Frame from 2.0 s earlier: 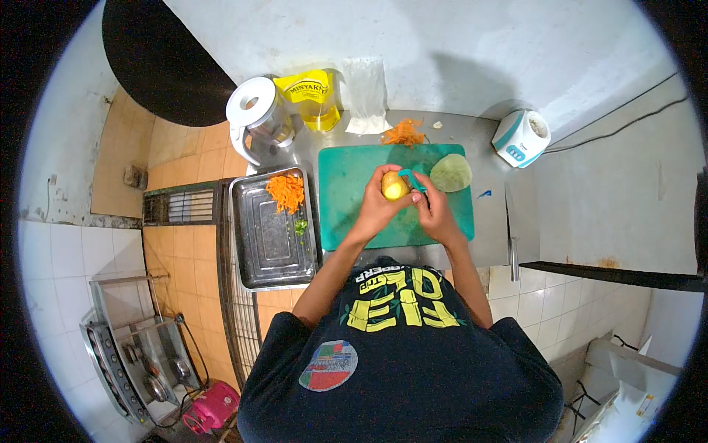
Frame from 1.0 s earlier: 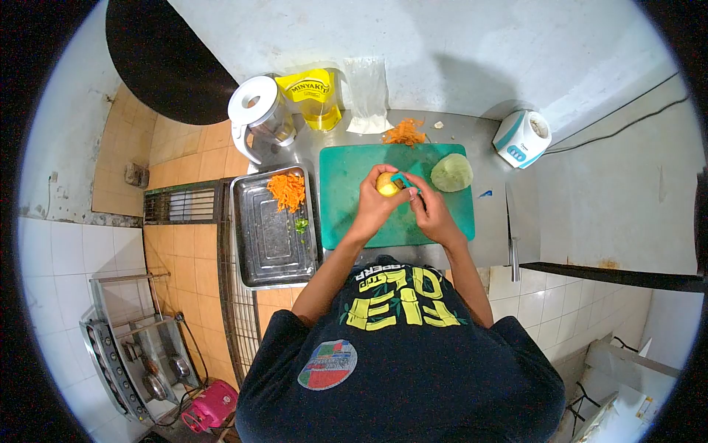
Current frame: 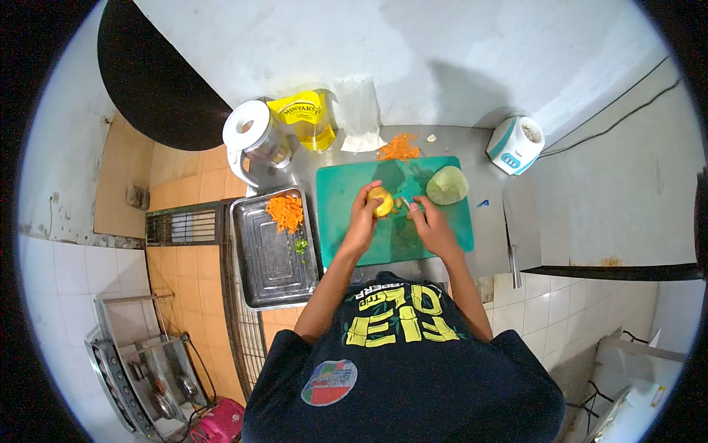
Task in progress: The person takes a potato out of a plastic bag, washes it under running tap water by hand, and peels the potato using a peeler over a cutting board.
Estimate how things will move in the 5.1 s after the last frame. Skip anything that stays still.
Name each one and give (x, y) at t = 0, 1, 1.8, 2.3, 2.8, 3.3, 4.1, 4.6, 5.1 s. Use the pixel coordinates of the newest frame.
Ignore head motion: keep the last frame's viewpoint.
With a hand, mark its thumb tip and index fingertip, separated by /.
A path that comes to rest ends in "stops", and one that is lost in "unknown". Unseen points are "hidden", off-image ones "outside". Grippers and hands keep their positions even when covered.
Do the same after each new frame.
teal vegetable peeler: (409, 200) (398, 204) (415, 204) (402, 204) (396, 209) (399, 204) (416, 203) (405, 201) (409, 197)
left hand: (379, 197)/(380, 183) (407, 213)/(395, 195) (391, 209)/(384, 193) (404, 220)/(393, 187) (404, 217)/(395, 195) (404, 213)/(391, 200) (397, 210)/(386, 195) (384, 205)/(387, 189) (395, 212)/(382, 187)

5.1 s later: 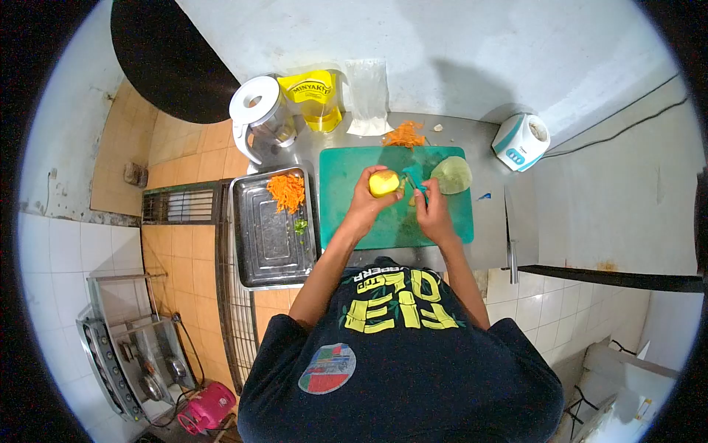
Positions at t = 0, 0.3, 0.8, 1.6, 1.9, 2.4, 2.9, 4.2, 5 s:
yellow potato: (384, 183) (391, 186) (389, 185) (393, 185) (389, 185) (392, 186) (393, 193) (392, 192) (389, 199)
teal vegetable peeler: (415, 182) (413, 182) (405, 189) (405, 186) (405, 186) (412, 180) (425, 184) (416, 190) (428, 189)
left hand: (400, 195)/(388, 170) (396, 192)/(391, 170) (407, 199)/(395, 166) (417, 194)/(402, 171) (415, 194)/(397, 172) (418, 194)/(398, 177) (402, 201)/(399, 180) (402, 192)/(399, 188) (398, 196)/(399, 192)
right hand: (417, 192)/(422, 186) (413, 196)/(415, 189) (408, 197)/(412, 191) (414, 197)/(416, 200) (410, 197)/(412, 196) (415, 194)/(418, 187) (412, 194)/(416, 195) (418, 200)/(423, 195) (428, 199)/(433, 195)

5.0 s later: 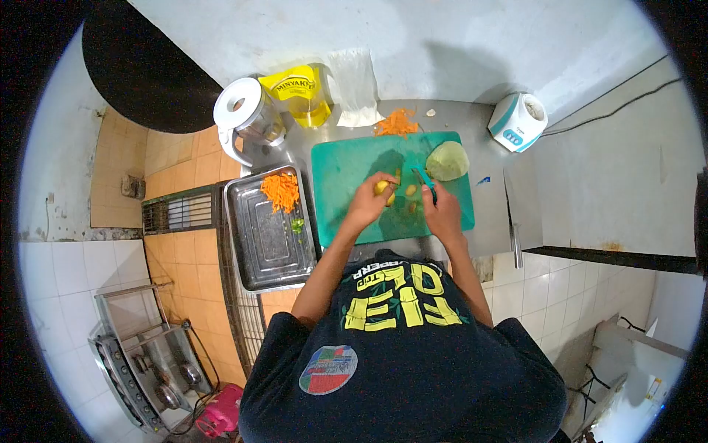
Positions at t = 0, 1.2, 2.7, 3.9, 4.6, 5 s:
yellow potato: (384, 192) (379, 185) (375, 187) stops
teal vegetable peeler: (424, 178) (406, 178) (383, 187) stops
left hand: (394, 188)/(394, 183) (382, 175)/(383, 169) (356, 160)/(375, 170) (349, 161)/(372, 170) (353, 161)/(373, 169) (359, 165)/(373, 172)
right hand: (424, 188)/(429, 184) (413, 190)/(405, 199) (390, 198)/(392, 202) (381, 200)/(385, 201) (385, 196)/(387, 176) (383, 204)/(381, 172)

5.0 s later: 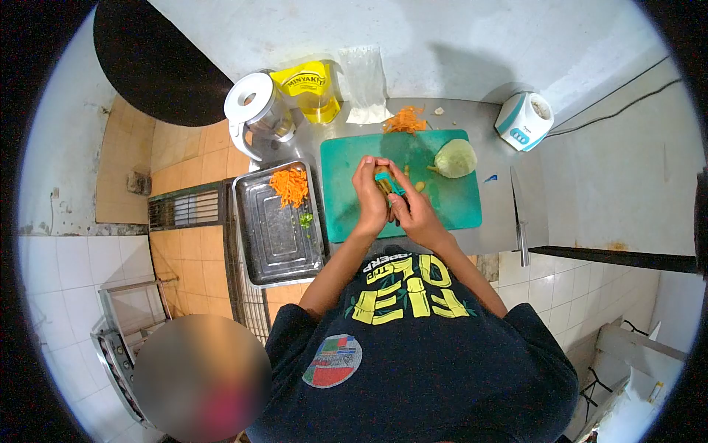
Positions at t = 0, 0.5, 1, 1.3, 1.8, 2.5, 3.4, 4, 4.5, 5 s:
teal vegetable peeler: (391, 184) (387, 184) (399, 175) (397, 175) (400, 176) (394, 179) (403, 177) (412, 168) (419, 178) (401, 175)
right hand: (394, 198)/(392, 167) (392, 196)/(391, 167) (397, 188)/(397, 174) (397, 187)/(399, 168) (403, 186)/(401, 172) (395, 187)/(396, 167) (406, 184)/(406, 167) (411, 176)/(413, 168) (411, 181)/(418, 172) (405, 186)/(402, 173)

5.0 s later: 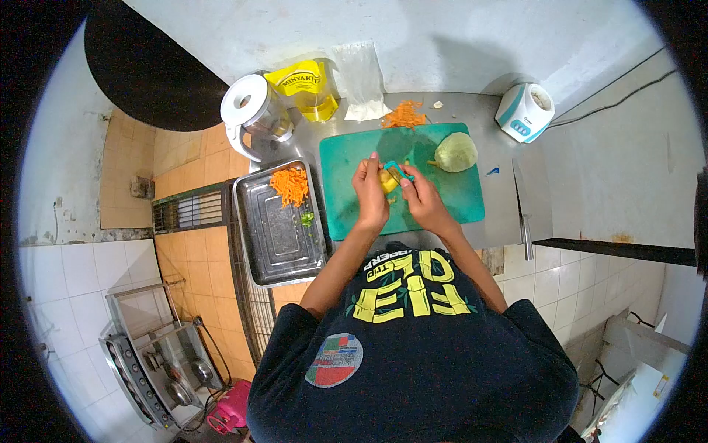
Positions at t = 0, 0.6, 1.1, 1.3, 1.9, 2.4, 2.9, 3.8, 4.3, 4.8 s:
teal vegetable peeler: (399, 172) (404, 168) (411, 172) (416, 168) (428, 166) (406, 171) (398, 173) (396, 174) (400, 172) (410, 173)
right hand: (403, 182)/(401, 169) (405, 178)/(406, 170) (404, 180)/(410, 172) (404, 178)/(405, 173) (409, 179)/(414, 175) (406, 179)/(408, 173) (403, 183)/(402, 171) (400, 183)/(401, 174) (402, 183)/(404, 173) (406, 179)/(410, 172)

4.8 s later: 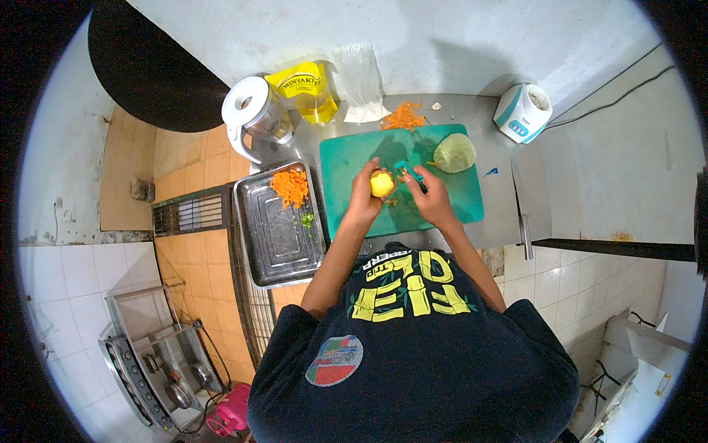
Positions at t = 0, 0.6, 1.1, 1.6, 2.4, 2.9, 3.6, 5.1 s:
yellow potato: (382, 184) (391, 197) (391, 198) (389, 209) (395, 171) (414, 177) (417, 175) (427, 169)
teal vegetable peeler: (409, 173) (413, 169) (420, 174) (417, 189) (425, 164) (424, 174) (427, 166) (439, 163)
left hand: (375, 159)/(378, 164) (405, 176)/(407, 172) (404, 179)/(407, 175) (404, 192)/(404, 191) (386, 154)/(392, 154) (406, 156)/(410, 159) (408, 147)/(414, 153) (415, 148)/(421, 150)
right hand: (405, 179)/(409, 172) (419, 173)/(415, 172) (411, 185)/(418, 174) (411, 200)/(422, 191) (429, 180)/(425, 173) (433, 184)/(430, 182) (434, 178)/(432, 170) (444, 175)/(438, 150)

